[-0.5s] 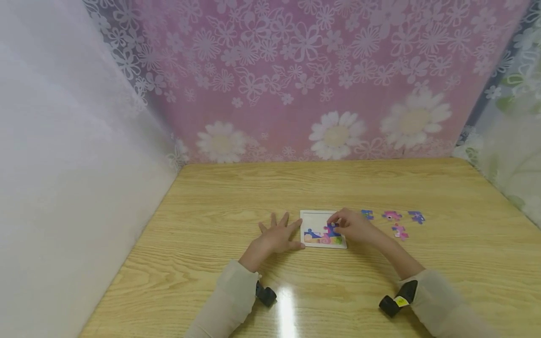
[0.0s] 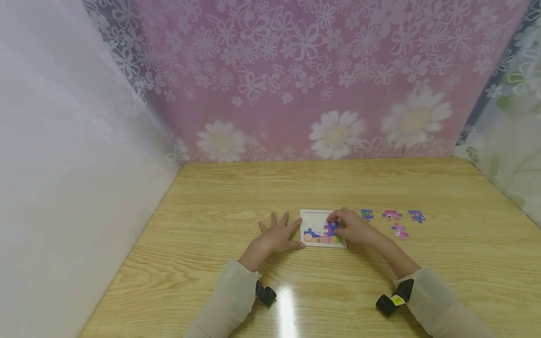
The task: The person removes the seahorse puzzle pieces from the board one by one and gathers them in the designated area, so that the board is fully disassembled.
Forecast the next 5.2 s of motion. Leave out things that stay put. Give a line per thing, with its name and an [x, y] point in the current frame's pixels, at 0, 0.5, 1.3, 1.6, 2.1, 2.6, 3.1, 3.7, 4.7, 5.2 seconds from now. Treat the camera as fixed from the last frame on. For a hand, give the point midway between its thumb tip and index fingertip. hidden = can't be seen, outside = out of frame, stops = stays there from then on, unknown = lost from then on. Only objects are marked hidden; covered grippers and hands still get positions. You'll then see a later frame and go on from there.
blue and pink puzzle piece: [331, 229] [332, 228] [332, 228] [333, 229] [333, 228] [333, 225] [333, 226] [335, 224] [382, 214] [408, 217]
right hand: [336, 226] [336, 225] [337, 223] [337, 224] [338, 224] [339, 222] [339, 223] [341, 220] [385, 210] [411, 212]

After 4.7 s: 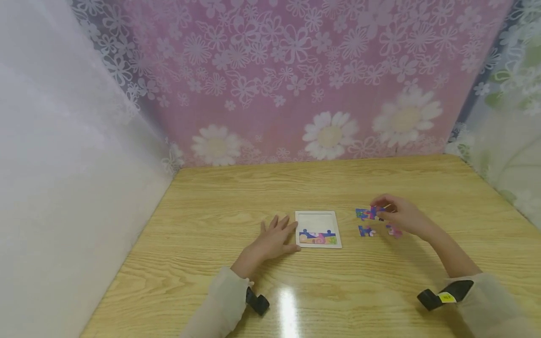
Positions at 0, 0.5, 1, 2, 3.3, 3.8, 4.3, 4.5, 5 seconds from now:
blue and pink puzzle piece: [374, 213] [401, 215] [415, 221] [414, 230] [416, 232] stops
right hand: [378, 209] [404, 210] [419, 217] [418, 226] [421, 227] [422, 226] [422, 216] [411, 214] [368, 214]

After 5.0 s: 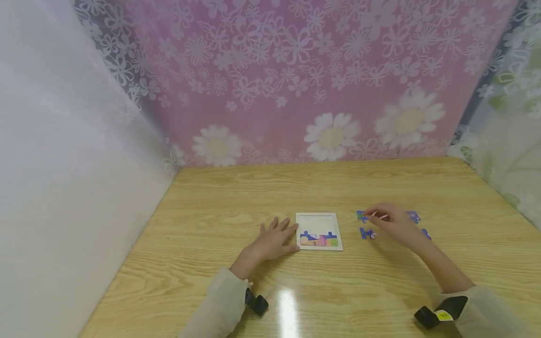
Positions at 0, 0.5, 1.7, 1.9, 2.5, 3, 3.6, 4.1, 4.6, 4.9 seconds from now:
blue and peach puzzle piece: [307, 239] [307, 239] [306, 239] [306, 239] [306, 238] [306, 238] [307, 234] [312, 231] [335, 229] [353, 230]
right hand: [370, 216] [331, 220] [312, 236] [312, 237] [312, 237] [312, 234] [313, 229] [317, 227] [341, 223] [357, 225]

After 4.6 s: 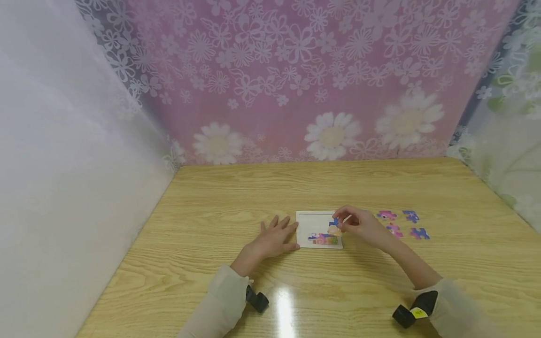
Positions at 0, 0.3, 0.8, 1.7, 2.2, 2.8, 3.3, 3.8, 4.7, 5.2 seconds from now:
blue and peach puzzle piece: [335, 227] [353, 228] [369, 241] [372, 251] [373, 251] stops
right hand: [341, 221] [358, 223] [376, 234] [378, 245] [378, 245] [377, 247] [377, 247] [377, 247] [352, 231] [329, 232]

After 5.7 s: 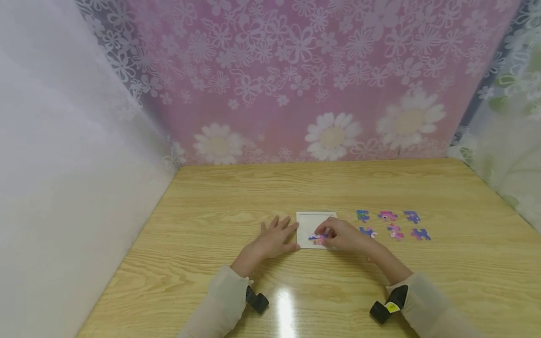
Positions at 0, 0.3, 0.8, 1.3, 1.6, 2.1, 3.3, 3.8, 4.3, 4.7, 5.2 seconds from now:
pink puzzle piece with blue tab: [320, 239] [320, 240] [320, 240] [319, 239] [319, 238] [321, 234] [371, 233] [391, 237] [403, 246] [406, 251] [405, 253]
right hand: [324, 238] [324, 237] [325, 237] [324, 237] [324, 235] [325, 230] [372, 229] [393, 232] [405, 240] [409, 244] [408, 247]

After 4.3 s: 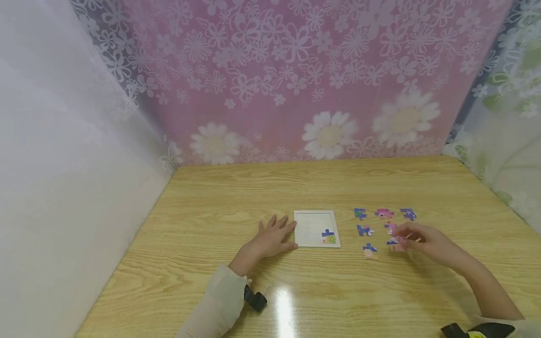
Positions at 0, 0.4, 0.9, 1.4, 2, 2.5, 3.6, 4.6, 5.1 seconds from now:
right hand: [401, 237] [406, 241] [404, 244] [404, 247] [403, 249] [403, 248] [367, 226] [333, 231] [332, 234]

